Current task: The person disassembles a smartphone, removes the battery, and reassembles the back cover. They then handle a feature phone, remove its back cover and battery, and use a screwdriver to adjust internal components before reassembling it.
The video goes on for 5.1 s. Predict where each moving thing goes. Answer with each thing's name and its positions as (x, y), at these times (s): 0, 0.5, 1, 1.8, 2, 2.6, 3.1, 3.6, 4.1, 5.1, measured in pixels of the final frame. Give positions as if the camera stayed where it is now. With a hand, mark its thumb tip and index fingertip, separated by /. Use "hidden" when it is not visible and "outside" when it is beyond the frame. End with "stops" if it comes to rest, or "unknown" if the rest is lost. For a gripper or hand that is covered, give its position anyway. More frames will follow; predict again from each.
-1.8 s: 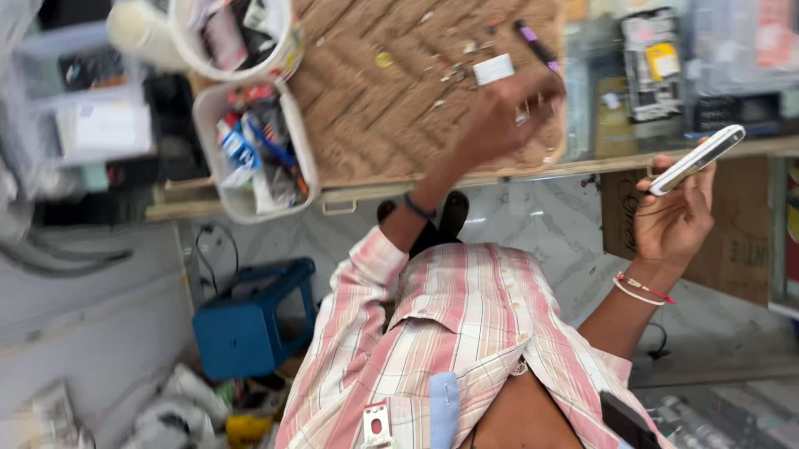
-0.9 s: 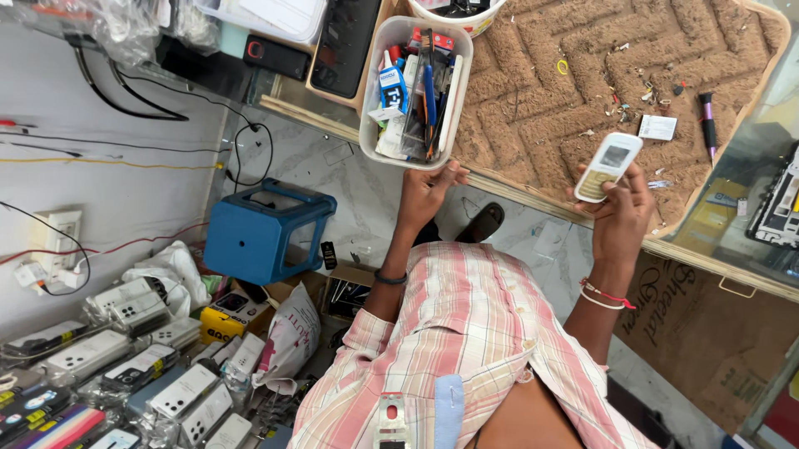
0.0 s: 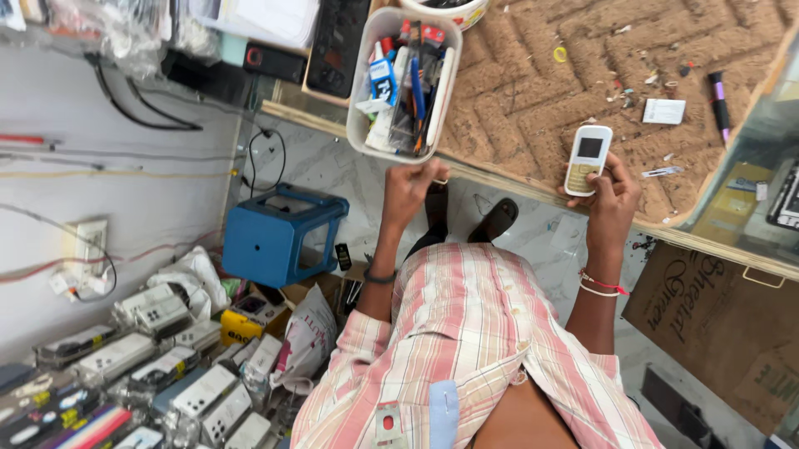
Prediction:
white feature phone: (588, 160) (583, 163) (577, 166) (579, 163) (580, 164) (579, 170) (578, 168) (596, 159) (628, 127) (646, 128)
left hand: (438, 162)/(446, 170) (510, 170)/(504, 167) (507, 90)/(506, 70) (507, 82)/(506, 76) (511, 84)/(510, 78) (513, 80)/(515, 71) (512, 78)/(521, 77) (516, 66)/(519, 59) (514, 52)/(515, 48) (667, 3)/outside
right hand: (594, 180)/(589, 153) (588, 176)/(592, 153) (582, 179)/(594, 155) (583, 176)/(594, 153) (583, 175)/(596, 152) (583, 184)/(595, 160) (582, 182)/(595, 158) (601, 169)/(611, 145) (634, 141)/(656, 112) (683, 28)/(666, 29)

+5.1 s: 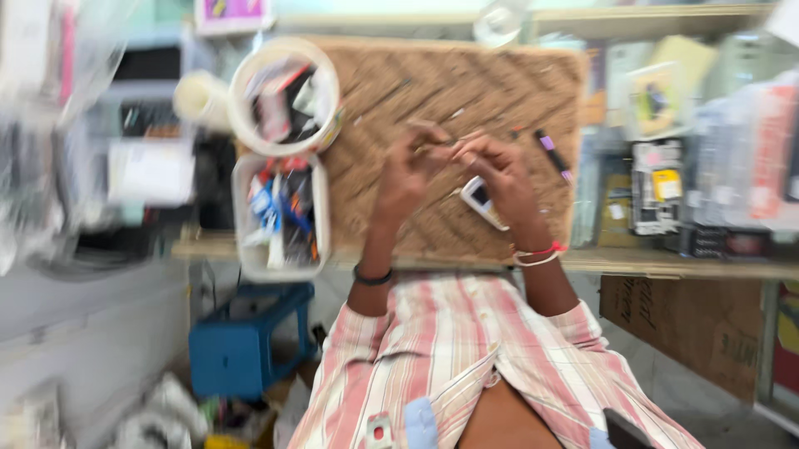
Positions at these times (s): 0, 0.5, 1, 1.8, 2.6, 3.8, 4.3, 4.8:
left hand: (444, 145)/(443, 138) (494, 95)/(505, 91) outside outside outside outside outside outside
right hand: (466, 157)/(457, 157) (561, 101)/(536, 101) outside outside outside outside outside outside

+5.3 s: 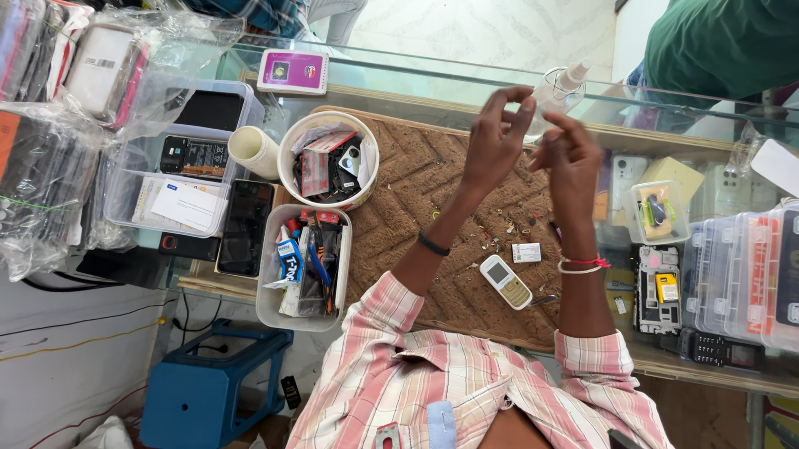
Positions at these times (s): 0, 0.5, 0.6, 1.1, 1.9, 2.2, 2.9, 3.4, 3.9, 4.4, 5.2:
left hand: (531, 101)/(531, 94) (465, 130)/(483, 154) (455, 132)/(472, 158) (452, 133)/(476, 157) (481, 143)/(494, 162) (455, 143)/(471, 163) (498, 170)/(508, 150) (489, 152)/(498, 164) (453, 138)/(467, 173) (472, 147)/(488, 165) (491, 155)/(502, 164)
right hand: (547, 134)/(548, 121) (434, 203)/(479, 129) (431, 206)/(472, 135) (443, 201)/(471, 140) (446, 201)/(489, 146) (436, 217)/(468, 160) (476, 191)/(500, 140) (453, 203)/(498, 142) (435, 217)/(465, 161) (457, 199)/(484, 142) (462, 190)/(497, 141)

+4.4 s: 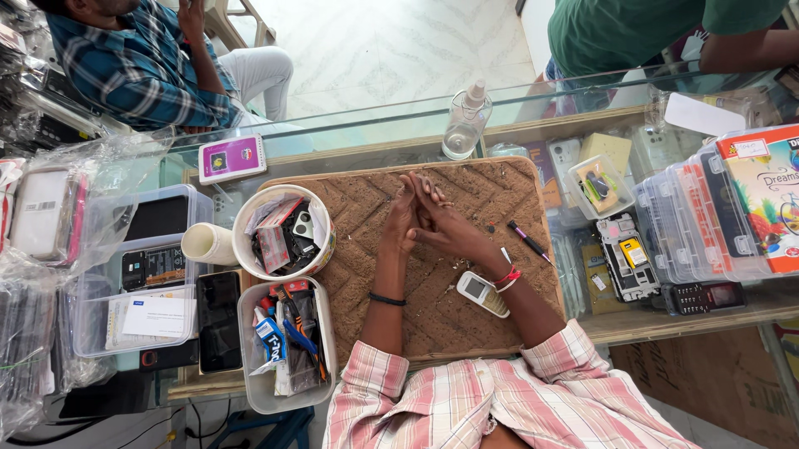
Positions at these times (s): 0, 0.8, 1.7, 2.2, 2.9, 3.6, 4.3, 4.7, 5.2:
white feature phone: (483, 294) (483, 294) (483, 294) (483, 294) (483, 294) (483, 294) (482, 286) (490, 250) (525, 240)
left hand: (404, 180)/(425, 191) (424, 182)/(439, 185) (373, 186)/(418, 196) (370, 189)/(419, 184) (342, 192)/(386, 184) (373, 183)/(389, 185) (374, 183)/(380, 177) (384, 175)/(398, 170) (407, 173)/(414, 165)
right hand: (404, 234)/(412, 174) (406, 224)/(425, 168) (392, 237)/(397, 198) (392, 237)/(403, 195) (392, 242)/(381, 229) (453, 208)/(445, 205) (482, 301)/(488, 268) (483, 257)/(489, 243) (513, 238)/(519, 225)

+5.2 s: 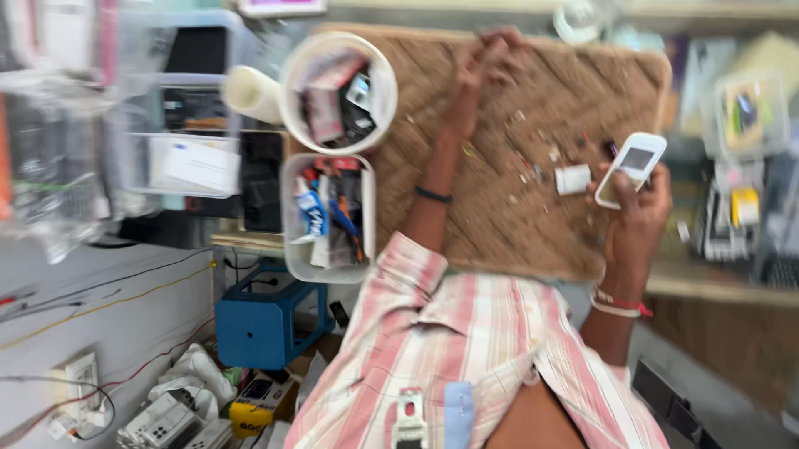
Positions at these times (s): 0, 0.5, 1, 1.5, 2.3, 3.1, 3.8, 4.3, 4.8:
white feature phone: (630, 170) (617, 227) (667, 217) (611, 121) (505, 95) (499, 94) (493, 87) (506, 77) (521, 83)
white phone back cover: hidden hidden hidden hidden (505, 95) (499, 95) (494, 87) (505, 77) (521, 84)
left hand: (497, 48)/(509, 36) (487, 49)/(492, 45) (500, 68)/(516, 64) (581, 104)/(597, 77) (492, 67)/(523, 82) (480, 65)/(513, 82) (465, 60)/(509, 72) (481, 41)/(531, 35) (497, 40)/(553, 41)
right hand: (615, 165)/(629, 149) (596, 230)/(628, 227) (641, 223)/(673, 220) (593, 131)/(617, 105) (557, 181)/(565, 174) (704, 211)/(715, 203) (589, 156)/(595, 143) (614, 153)/(617, 138) (594, 128)/(599, 108)

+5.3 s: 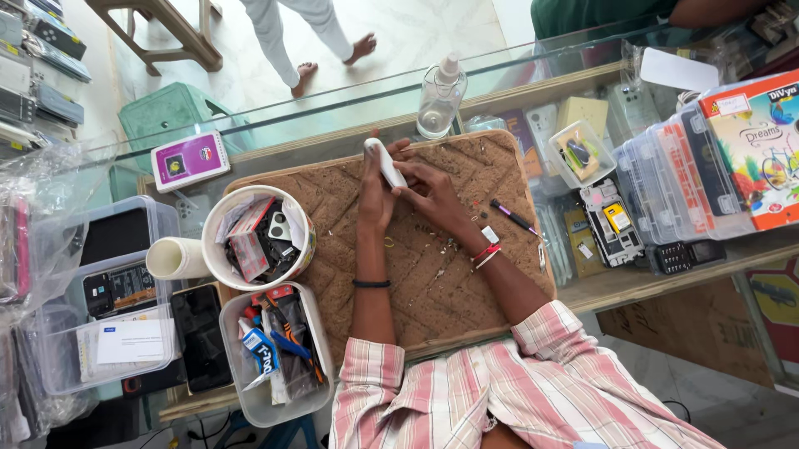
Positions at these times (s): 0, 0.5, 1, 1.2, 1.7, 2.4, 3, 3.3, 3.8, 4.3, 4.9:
white feature phone: (385, 165) (388, 167) (393, 170) (392, 171) (399, 168) (402, 165) (402, 165) (404, 166) (404, 165) (398, 168) (367, 169)
white phone back cover: (387, 165) (390, 167) (395, 169) (394, 171) (401, 166) (405, 164) (404, 165) (407, 165) (407, 163) (416, 160) (432, 178)
left hand: (366, 150)/(376, 128) (385, 162)/(382, 144) (390, 166)/(382, 153) (389, 166)/(387, 154) (399, 166)/(398, 150) (405, 170)/(391, 146) (406, 168)/(399, 144) (409, 169)/(401, 142) (408, 172)/(400, 141) (402, 177)/(394, 145) (364, 149)/(371, 138)
right hand: (396, 192)/(395, 164) (412, 184)/(401, 169) (409, 188)/(400, 174) (410, 190)/(398, 174) (415, 196)/(405, 161) (415, 196)/(417, 160) (414, 196)/(417, 165) (412, 196)/(419, 164) (411, 196)/(418, 165) (425, 186)/(426, 151) (460, 171)/(447, 167)

